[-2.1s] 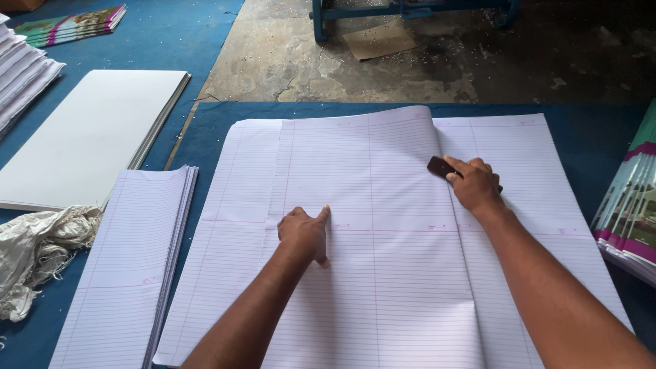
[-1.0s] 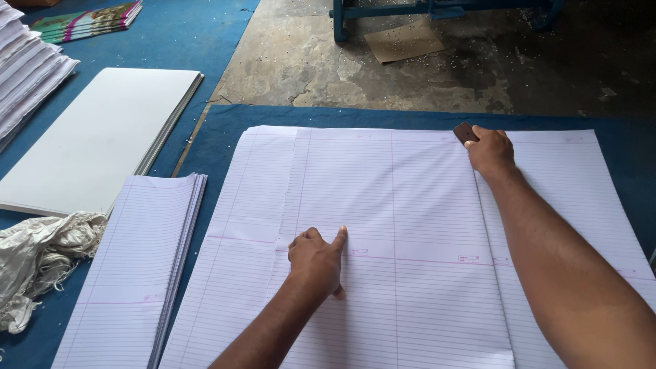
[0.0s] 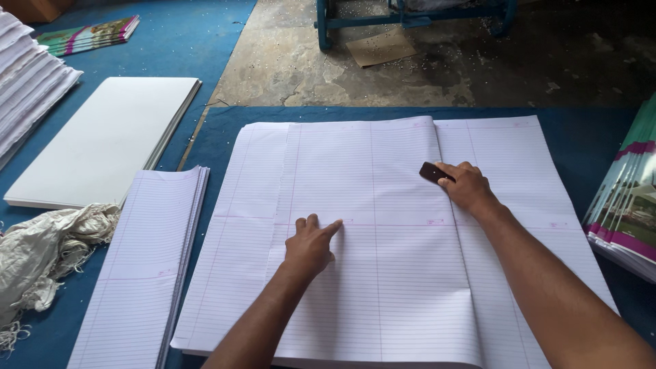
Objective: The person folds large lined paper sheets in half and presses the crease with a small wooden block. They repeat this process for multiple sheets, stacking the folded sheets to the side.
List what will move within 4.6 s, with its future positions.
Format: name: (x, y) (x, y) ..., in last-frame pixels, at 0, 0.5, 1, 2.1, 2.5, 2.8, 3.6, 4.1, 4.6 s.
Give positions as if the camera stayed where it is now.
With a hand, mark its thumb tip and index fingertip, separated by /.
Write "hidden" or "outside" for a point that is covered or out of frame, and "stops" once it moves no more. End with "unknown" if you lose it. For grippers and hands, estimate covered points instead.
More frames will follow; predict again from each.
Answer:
dark brown wooden block: (442, 177) (444, 204) (447, 233) (455, 301) (461, 325) (472, 356) (523, 299) (531, 302) (540, 306)
left hand: (330, 260)/(341, 221) (318, 256)/(342, 237) (356, 310)/(340, 241) (355, 304)/(333, 245) unknown
right hand: (439, 181)/(437, 164) (443, 207)/(438, 190) (446, 236)/(440, 219) (455, 306)/(441, 286) (463, 330)/(446, 310) (473, 360)/(451, 342) (513, 288)/(511, 264) (498, 281)/(506, 262) (450, 276)/(465, 264)

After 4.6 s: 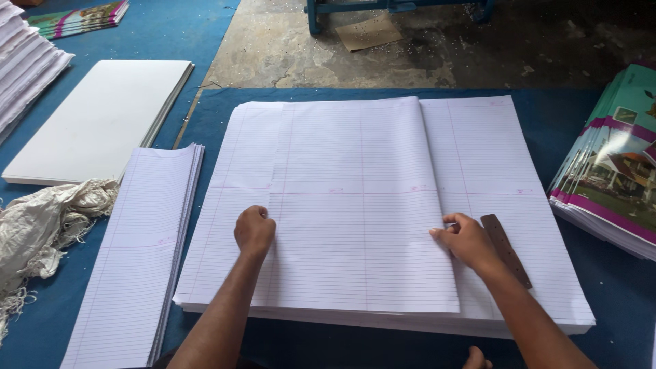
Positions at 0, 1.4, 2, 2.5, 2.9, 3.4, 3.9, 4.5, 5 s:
large folded lined paper sheets: (358, 195) (379, 199) (363, 198) stops
left hand: (268, 223)/(265, 213) (319, 219)/(317, 215) (329, 221)/(315, 216) (327, 221)/(316, 217) (324, 220)/(315, 214) (322, 220)/(316, 215) (319, 213)/(316, 215) (315, 213)/(315, 216) (314, 213)/(312, 203)
right hand: (430, 230)/(444, 222) (393, 232)/(409, 199) (359, 238)/(377, 200) (379, 209)/(394, 185) (374, 214)/(390, 185) (365, 222)/(389, 186) stops

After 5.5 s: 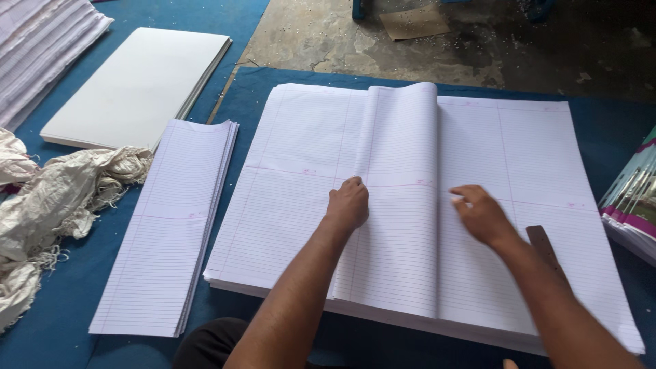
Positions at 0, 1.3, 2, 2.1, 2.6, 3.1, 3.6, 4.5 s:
dark brown wooden block: (548, 258) (523, 247) (440, 217) (439, 216) (444, 193) (441, 156) (440, 122) (439, 87)
left hand: (360, 202)/(362, 199) (381, 227)/(390, 184) (382, 226)/(367, 177) (381, 226)/(368, 176) (382, 226)/(369, 174) (381, 224)/(373, 173) (381, 222)/(374, 170) (379, 219)/(371, 167)
right hand: (454, 200)/(451, 190) (506, 241)/(510, 234) (436, 226)/(429, 208) (435, 225)/(428, 208) (437, 203)/(430, 185) (433, 166)/(431, 152) (436, 132)/(438, 119) (437, 97)/(444, 86)

